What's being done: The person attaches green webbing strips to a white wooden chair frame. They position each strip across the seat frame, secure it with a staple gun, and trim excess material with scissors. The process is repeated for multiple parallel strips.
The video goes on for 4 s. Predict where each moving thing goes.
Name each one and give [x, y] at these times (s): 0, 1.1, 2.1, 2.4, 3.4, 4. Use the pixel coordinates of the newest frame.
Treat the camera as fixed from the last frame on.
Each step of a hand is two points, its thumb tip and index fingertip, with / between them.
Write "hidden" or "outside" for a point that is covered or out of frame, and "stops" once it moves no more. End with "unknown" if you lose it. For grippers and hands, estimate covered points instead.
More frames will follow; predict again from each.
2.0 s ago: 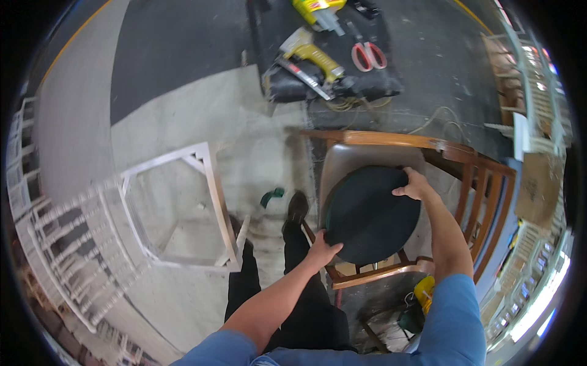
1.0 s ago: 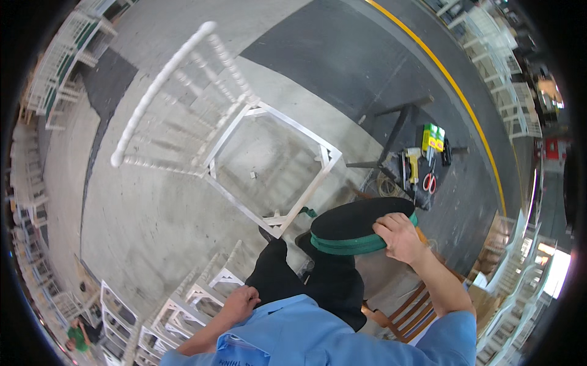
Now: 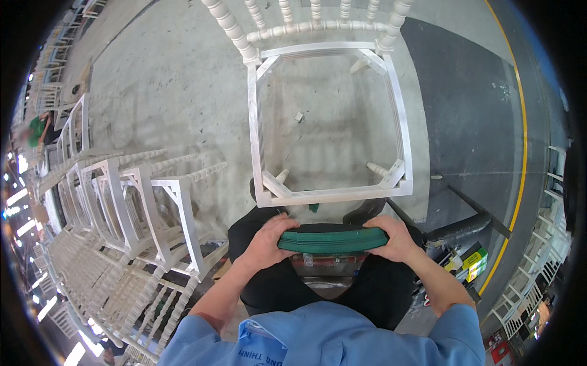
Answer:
roll of green webbing: [332, 240] [327, 263] [337, 251] [332, 248] [325, 242] hidden
green webbing strip: hidden hidden [370, 240] [360, 240] [333, 238] [325, 252]
left hand: [296, 249]/[298, 221] [326, 250]/[327, 240] [326, 239]/[327, 217] [318, 242]/[323, 225] [321, 202]/[319, 200] [324, 255]/[324, 249]
right hand: [368, 250]/[368, 226] [345, 250]/[351, 247] [373, 235]/[377, 240] [360, 247]/[364, 247] [346, 232]/[348, 237] [334, 263]/[335, 259]

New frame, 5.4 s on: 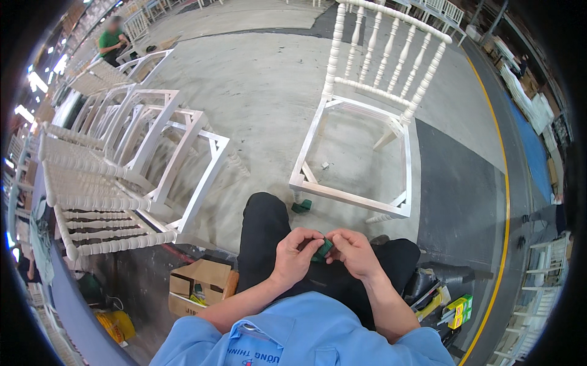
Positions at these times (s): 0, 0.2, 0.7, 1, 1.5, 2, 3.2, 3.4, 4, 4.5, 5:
green webbing strip: [323, 249] [327, 240] [298, 245] [250, 250] [214, 306] [205, 340] [161, 362] [159, 358] [164, 353] [215, 336] [273, 299]
left hand: [320, 241]/[319, 237] [320, 236]/[320, 235] [300, 228]/[302, 225] [239, 244]/[241, 236] [147, 341]/[145, 334] [121, 365]/[114, 353] outside outside outside/[117, 365] outside/[110, 362] [162, 269]/[154, 250]
right hand: [330, 239]/[326, 240] [331, 235]/[329, 236] [307, 235]/[302, 224] [252, 226]/[252, 225] [234, 243]/[236, 243] [173, 282]/[174, 283] [154, 311]/[158, 311] [165, 301]/[169, 296] [203, 293]/[205, 288] [194, 321]/[209, 330] [308, 290]/[306, 288]

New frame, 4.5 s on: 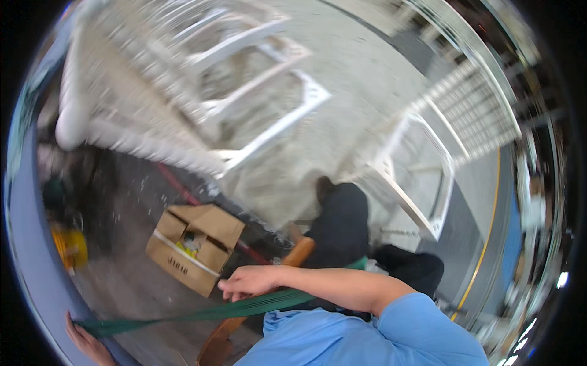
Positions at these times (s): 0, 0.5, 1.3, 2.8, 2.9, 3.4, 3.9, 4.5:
green webbing strip: [234, 309] [366, 284] [368, 255] [423, 195] [430, 188] [458, 194] [455, 220] [424, 220]
white wooden chair frame: [436, 151] [436, 151] [436, 151] [440, 155] [440, 155] [434, 166] stops
left hand: [72, 320]/[63, 307] [308, 220]/[319, 187] [347, 221]/[345, 214] [418, 192]/[427, 181] [424, 186]/[433, 173] [456, 190]/[462, 178] [443, 184]/[453, 186] [441, 192]/[438, 196]
right hand: [218, 286]/[227, 299] [373, 281]/[366, 278] [373, 268]/[367, 267] [394, 205]/[398, 204] [392, 206]/[397, 205] [420, 223]/[419, 204] [464, 239]/[459, 238] [415, 238]/[409, 236]

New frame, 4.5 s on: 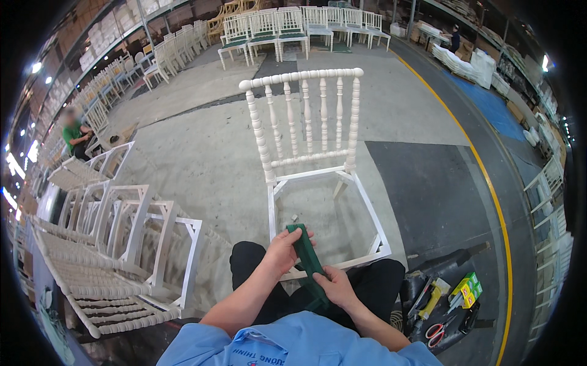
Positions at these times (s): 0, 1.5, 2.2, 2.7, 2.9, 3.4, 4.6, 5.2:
green webbing strip: [307, 256] [306, 248] [301, 226] [288, 190] [288, 190] [295, 190] [290, 191] [290, 187]
yellow pneumatic staple gun: [431, 298] [431, 298] [431, 298] hidden hidden hidden [389, 200] [296, 183]
left hand: [298, 226]/[306, 225] [303, 237]/[304, 239] [299, 222]/[297, 218] [289, 196]/[283, 184] [288, 197]/[282, 183] [295, 191]/[293, 179] [285, 197]/[284, 186] [286, 197]/[285, 184]
right hand: [313, 275]/[311, 274] [312, 238]/[311, 232] [305, 219]/[305, 216] [289, 183]/[290, 183] [287, 183]/[288, 184] [296, 178]/[298, 175] [390, 210]/[393, 202] [292, 180]/[296, 183]

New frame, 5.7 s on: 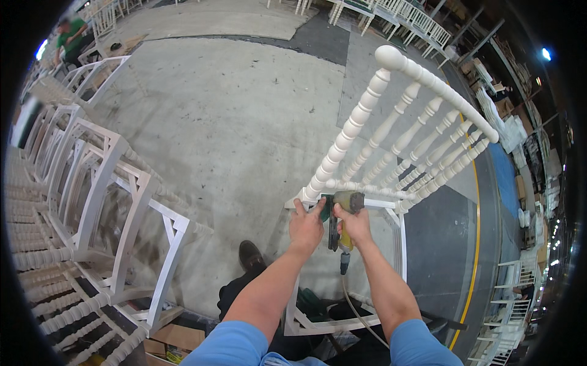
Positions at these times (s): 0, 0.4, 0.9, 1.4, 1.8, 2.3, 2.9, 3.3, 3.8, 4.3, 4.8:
green webbing strip: [325, 208] [323, 209] [325, 211] [332, 207] [318, 203] [338, 221] [329, 205] [331, 230] [332, 266] [321, 264] [325, 250]
yellow pneumatic staple gun: [345, 216] [340, 216] [342, 217] [360, 223] [453, 322] [425, 362] [414, 359] stops
left hand: [318, 220]/[325, 198] [317, 219]/[324, 201] [317, 217]/[324, 203] [318, 216]/[324, 203] [328, 226]/[316, 213] [342, 226]/[337, 217] [341, 218]/[331, 205] [337, 239]/[338, 242] [338, 328]/[340, 327] [316, 336]/[317, 339] [305, 299]/[306, 291]
right hand: [336, 205]/[338, 211] [332, 205]/[333, 209] [332, 208]/[333, 213] [349, 210]/[349, 213] [452, 313]/[450, 308] [433, 355]/[427, 355] [430, 351]/[433, 348] [340, 322]/[327, 321] [339, 298]/[322, 297] [317, 287]/[306, 294] [307, 306]/[303, 309]

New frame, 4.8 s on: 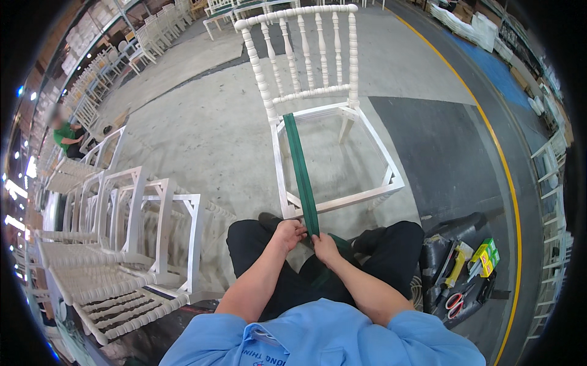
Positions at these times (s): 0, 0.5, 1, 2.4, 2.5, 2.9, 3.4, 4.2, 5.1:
green webbing strip: [302, 178] [298, 183] [297, 170] [294, 187] [293, 189] [290, 189] [298, 179] [302, 173] [318, 170]
yellow pneumatic staple gun: [455, 263] [455, 263] [455, 263] [455, 263] [455, 263] [455, 263] [455, 263] [463, 263] [333, 222]
left hand: [303, 225]/[303, 219] [307, 230]/[307, 223] [315, 218]/[317, 195] [275, 204]/[281, 207] [291, 208]/[293, 211] [303, 212]/[303, 215] [309, 209]/[305, 210] [305, 200]/[306, 199] [312, 204]/[314, 204]
right hand: [312, 235]/[313, 241] [319, 247]/[321, 252] [325, 229]/[329, 225] [315, 221]/[308, 223] [314, 220]/[308, 222] [307, 204]/[302, 210] [315, 196]/[309, 203] [458, 271]/[464, 261] [321, 221]/[327, 222]

